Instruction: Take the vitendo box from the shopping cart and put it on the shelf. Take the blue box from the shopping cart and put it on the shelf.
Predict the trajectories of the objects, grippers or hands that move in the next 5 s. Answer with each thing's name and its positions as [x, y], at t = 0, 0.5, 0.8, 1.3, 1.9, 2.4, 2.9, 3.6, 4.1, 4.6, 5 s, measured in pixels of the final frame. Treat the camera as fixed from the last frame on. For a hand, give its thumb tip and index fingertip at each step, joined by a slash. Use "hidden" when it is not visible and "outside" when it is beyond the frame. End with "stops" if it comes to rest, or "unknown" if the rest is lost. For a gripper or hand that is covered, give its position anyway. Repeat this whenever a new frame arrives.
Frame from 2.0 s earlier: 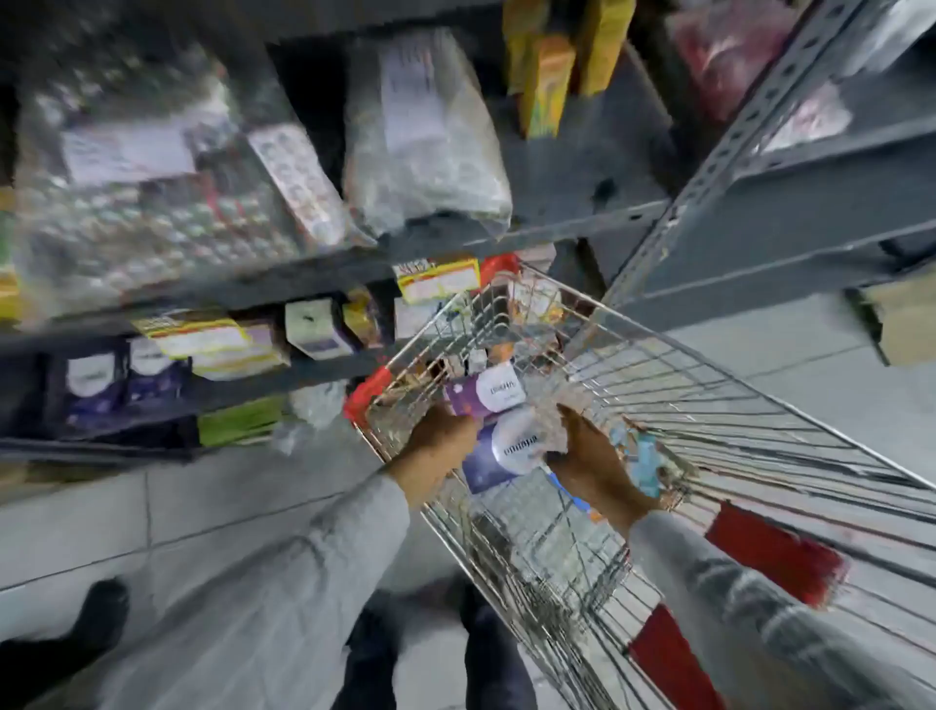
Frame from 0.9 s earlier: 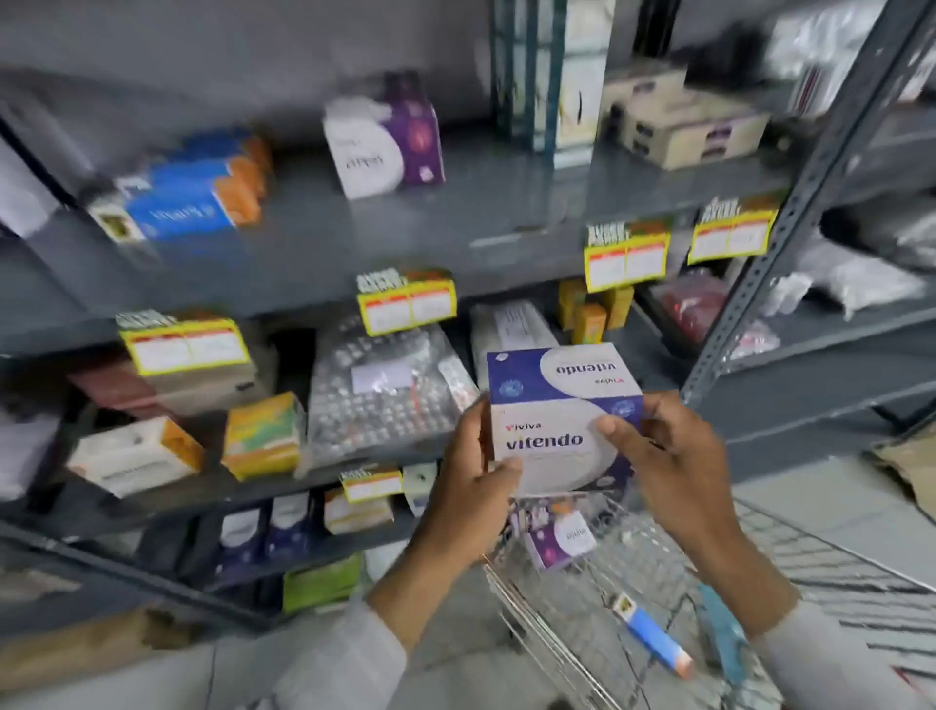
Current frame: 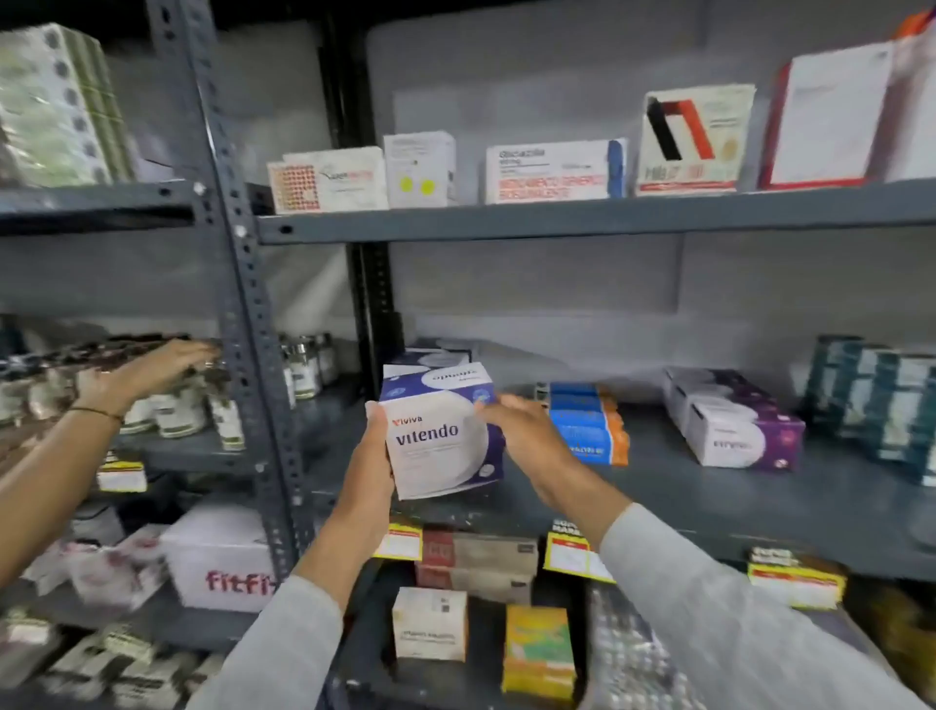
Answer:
white and navy vitendo box: [440, 429] [413, 426] stops
blue and orange Vivalyn box: outside outside outside outside outside outside outside [664, 461] [585, 471] stops
left hand: [376, 396]/[430, 407] [353, 404]/[400, 412] [402, 465]/[406, 447] outside outside outside outside [553, 495]/[535, 461] [552, 490]/[527, 470] [679, 618]/[683, 574] outside
right hand: [475, 410]/[461, 411] [442, 445]/[445, 412] [563, 502]/[552, 464] outside outside outside outside [719, 497]/[697, 456] [627, 475]/[608, 444] [845, 630]/[815, 614] outside

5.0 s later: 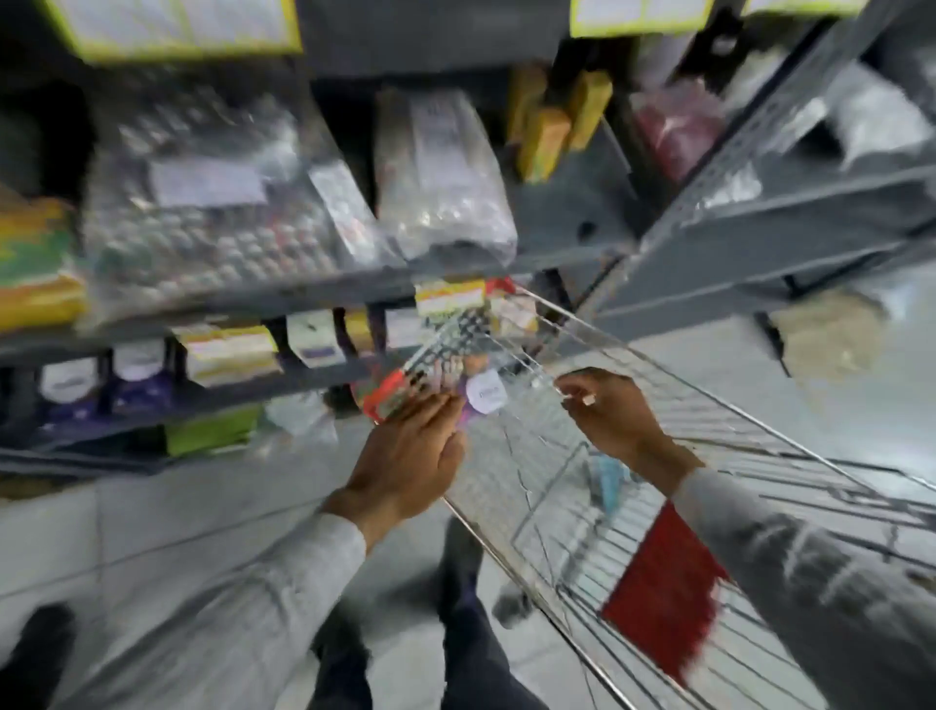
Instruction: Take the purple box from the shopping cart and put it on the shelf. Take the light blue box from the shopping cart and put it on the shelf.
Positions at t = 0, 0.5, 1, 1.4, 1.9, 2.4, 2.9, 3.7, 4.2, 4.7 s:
purple and white virest box: [480, 395] [478, 399] [489, 407] [552, 354] outside outside outside stops
light blue and white tall box: [607, 480] [607, 480] [607, 480] [607, 480] [607, 480] [607, 480] [607, 480] [613, 458] [592, 452] [685, 240]
left hand: [457, 433]/[457, 397] [473, 453]/[467, 417] [481, 449]/[469, 408] [434, 365]/[424, 297] outside outside [406, 280]/[406, 202] [502, 477]/[503, 445] [506, 478]/[506, 443] [472, 262]/[465, 167]
right hand: [571, 402]/[555, 388] [522, 425]/[508, 377] [513, 430]/[505, 385] [574, 408]/[584, 304] unknown

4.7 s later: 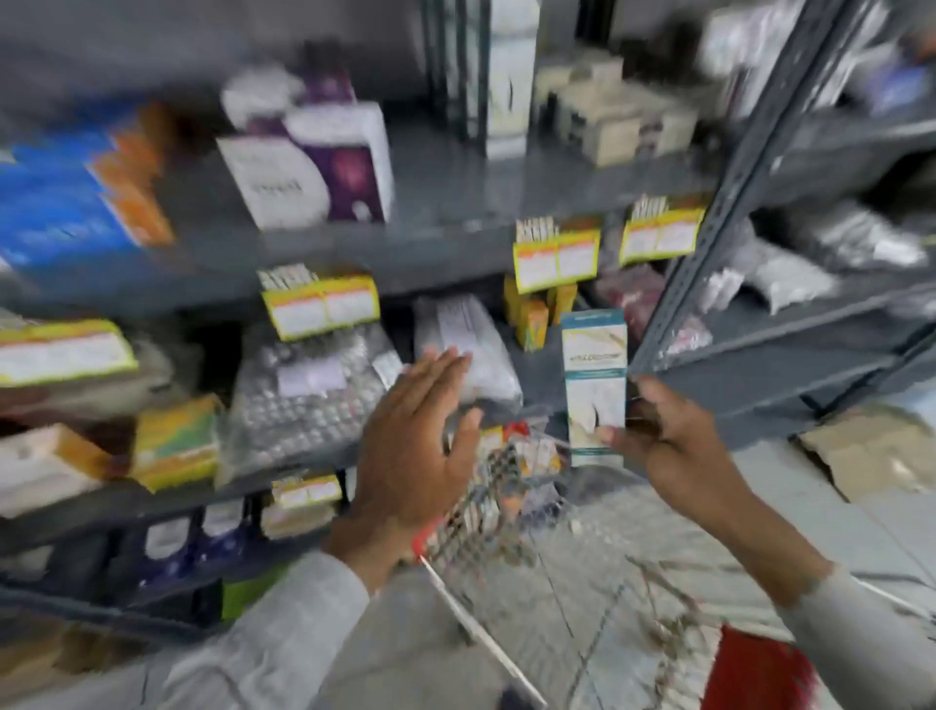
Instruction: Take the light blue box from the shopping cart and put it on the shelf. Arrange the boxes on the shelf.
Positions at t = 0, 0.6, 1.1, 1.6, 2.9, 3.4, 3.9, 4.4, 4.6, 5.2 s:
blue and orange Vivalyn box: [73, 228] [73, 228] [73, 228] [73, 228] [73, 228] [73, 228] [62, 226] [62, 224] [68, 225] [109, 223]
purple and white virest box: [307, 165] [307, 165] [307, 165] [307, 165] [317, 165] [284, 153] [316, 156] stops
light blue and white tall box: [595, 386] [508, 83] [515, 65] [530, 70] [531, 85] stops
left hand: [469, 410]/[461, 358] [240, 247]/[238, 220] [256, 245]/[244, 228] [257, 246]/[243, 224] [213, 261]/[196, 238] [3, 283]/[7, 256] outside outside outside outside
right hand: [594, 433]/[598, 370] [510, 144]/[519, 93] [472, 152]/[533, 98] [488, 149]/[548, 95] [330, 156]/[338, 91] [241, 107]/[213, 53] [68, 208]/[69, 188] [59, 214]/[59, 192] [66, 214]/[62, 192] outside

